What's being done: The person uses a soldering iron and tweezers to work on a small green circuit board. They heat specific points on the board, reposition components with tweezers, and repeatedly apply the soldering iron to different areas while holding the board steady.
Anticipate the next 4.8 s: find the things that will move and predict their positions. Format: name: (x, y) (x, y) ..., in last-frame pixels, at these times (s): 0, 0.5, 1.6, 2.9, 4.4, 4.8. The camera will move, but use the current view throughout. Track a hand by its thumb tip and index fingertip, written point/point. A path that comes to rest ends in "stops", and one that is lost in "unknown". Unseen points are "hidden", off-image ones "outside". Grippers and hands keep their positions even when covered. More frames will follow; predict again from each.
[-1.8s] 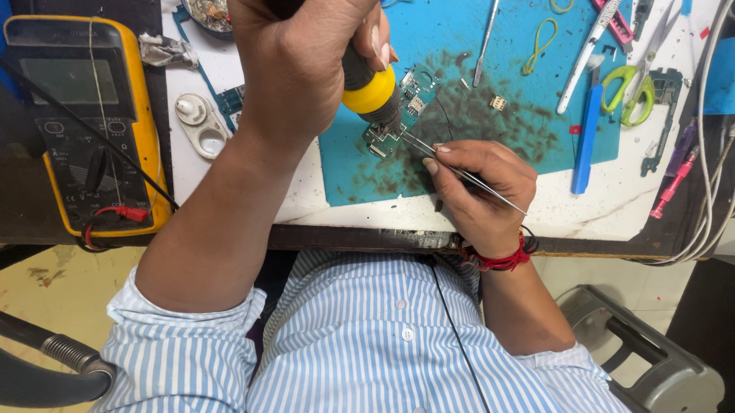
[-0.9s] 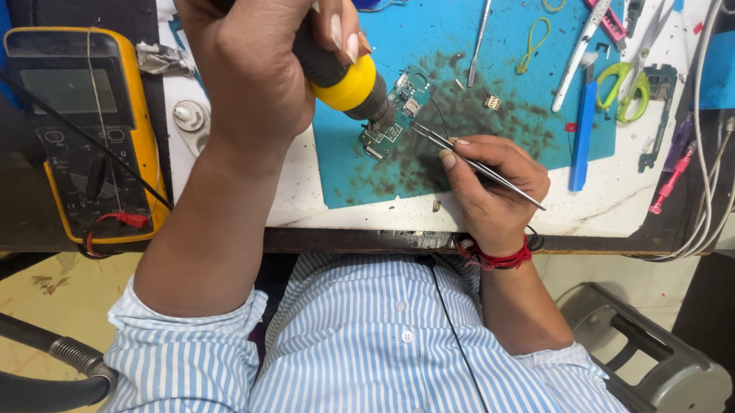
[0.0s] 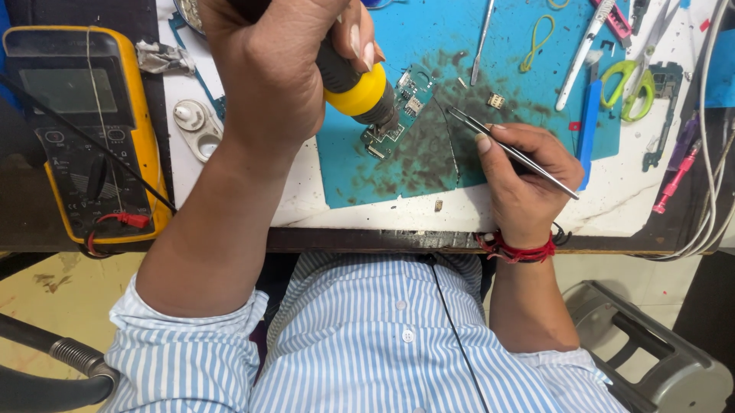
yellow and black hot air soldering gun: (353, 87) (350, 86) (345, 83) (345, 84) (345, 87) (290, 134)
metal tweezers: (513, 153) (511, 157) (458, 175) (461, 173) (463, 170) (467, 162)
left hand: outside/(347, 51) outside/(340, 48) outside/(344, 39) outside/(349, 34) outside/(333, 37) (63, 231)/(180, 180)
right hand: (485, 141)/(499, 131) (483, 145)/(504, 131) (429, 166)/(438, 156) (431, 164)/(439, 157) (432, 163)/(442, 151) (441, 157)/(454, 143)

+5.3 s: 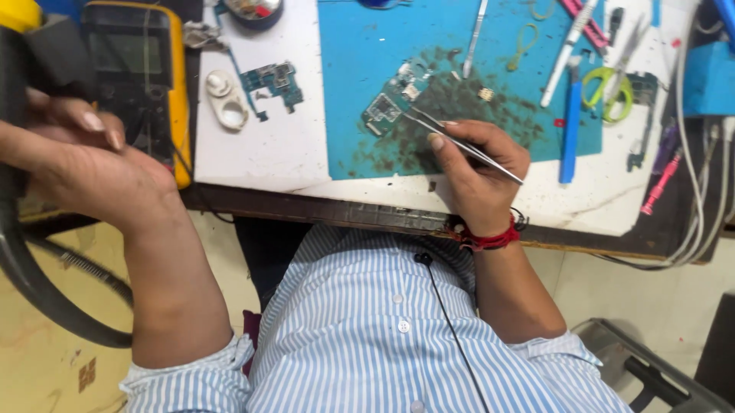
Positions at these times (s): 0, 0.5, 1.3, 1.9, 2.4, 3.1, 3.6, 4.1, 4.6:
metal tweezers: (463, 146) (456, 144) (455, 143) (461, 147) (455, 153) (534, 156) (470, 138) (443, 147) (449, 150)
left hand: outside/(50, 107) (36, 184)/(117, 153) (237, 179)/(192, 172) (391, 138)/(366, 81) (377, 129)/(366, 86) stops
right hand: (439, 140)/(451, 127) (430, 140)/(442, 125) (431, 139)/(446, 123) (437, 143)/(457, 130) (429, 149)/(449, 135) (510, 143)/(530, 131) (455, 143)/(473, 125) (417, 143)/(436, 123) (427, 141)/(435, 130)

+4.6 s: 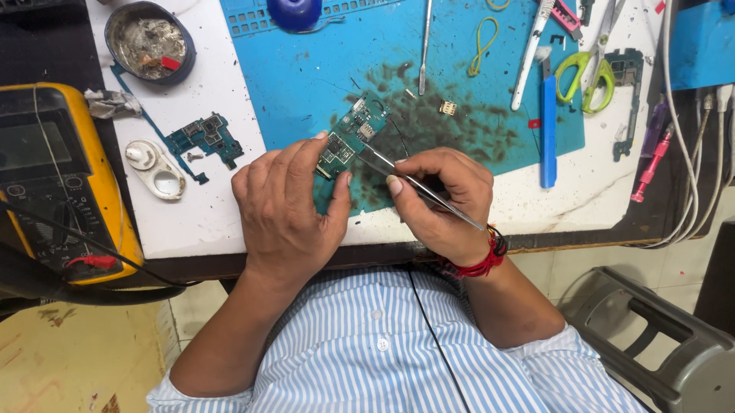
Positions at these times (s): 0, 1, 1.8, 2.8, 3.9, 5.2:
metal tweezers: (421, 187) (427, 186) (420, 188) (423, 187) (460, 267) (584, 112)
blue plastic-handled tool: (548, 128) (548, 128) (548, 128) (548, 128) (548, 128) (555, 111)
right hand: (396, 180)/(403, 167) (398, 176)/(405, 166) (392, 179)/(399, 166) (393, 177)/(400, 166) (437, 258)/(444, 244) (564, 110)/(573, 87)

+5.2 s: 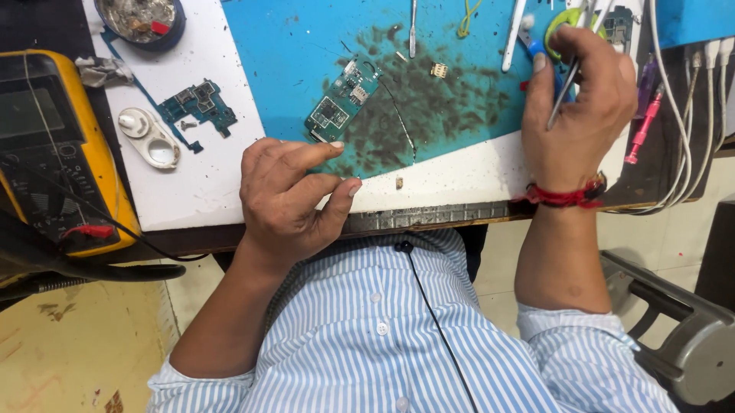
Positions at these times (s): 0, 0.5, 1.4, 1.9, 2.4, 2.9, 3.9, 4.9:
metal tweezers: (573, 67) (494, 108) (531, 91) (445, 124) (425, 134) (428, 132) (423, 140) (412, 161)
blue plastic-handled tool: (540, 55) (548, 78) stops
small white cotton wad: (527, 22) (428, 107) (395, 127) (374, 141) outside hidden hidden hidden
left hand: (358, 182)/(334, 191) (375, 169)/(360, 142) (345, 122)/(318, 147) (350, 140)/(346, 104) (275, 46)/(249, 50) (375, 171)/(356, 138) (321, 132)/(307, 134) (335, 138)/(318, 137)
right hand: (553, 67)/(560, 40) (449, 95)/(466, 86) (497, 94)/(517, 99) (408, 138)/(436, 126) (394, 146)/(415, 137) (394, 150)/(419, 134) (409, 152)/(417, 123) (393, 161)/(393, 142)

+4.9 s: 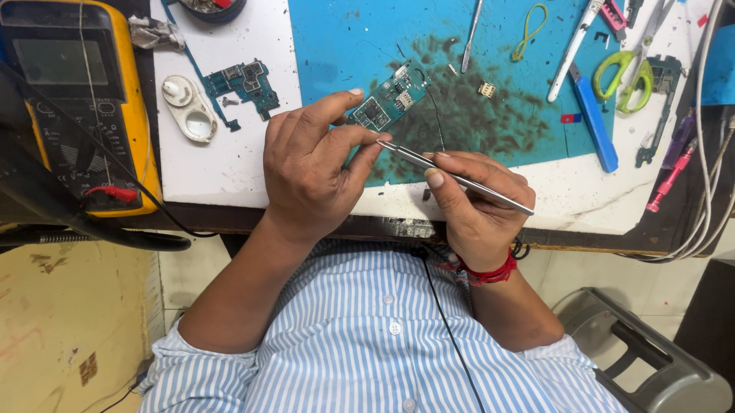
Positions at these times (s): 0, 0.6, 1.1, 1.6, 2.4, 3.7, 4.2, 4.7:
metal tweezers: (456, 177) (457, 175) (463, 173) (436, 177) (442, 167) (436, 174) (433, 180) (430, 180)
left hand: (383, 141)/(369, 138) (381, 141)/(368, 137) (397, 158)/(360, 109) (372, 142)/(360, 104) (373, 142)/(361, 111) (372, 140)/(361, 117) (373, 141)/(362, 113) (363, 151)/(363, 118)
right hand: (436, 174)/(441, 156) (437, 172)/(445, 155) (440, 161)/(447, 150) (415, 166)/(420, 156) (420, 158)/(423, 145) (414, 162)/(419, 152) (412, 166)/(416, 156) (411, 168)/(414, 157)

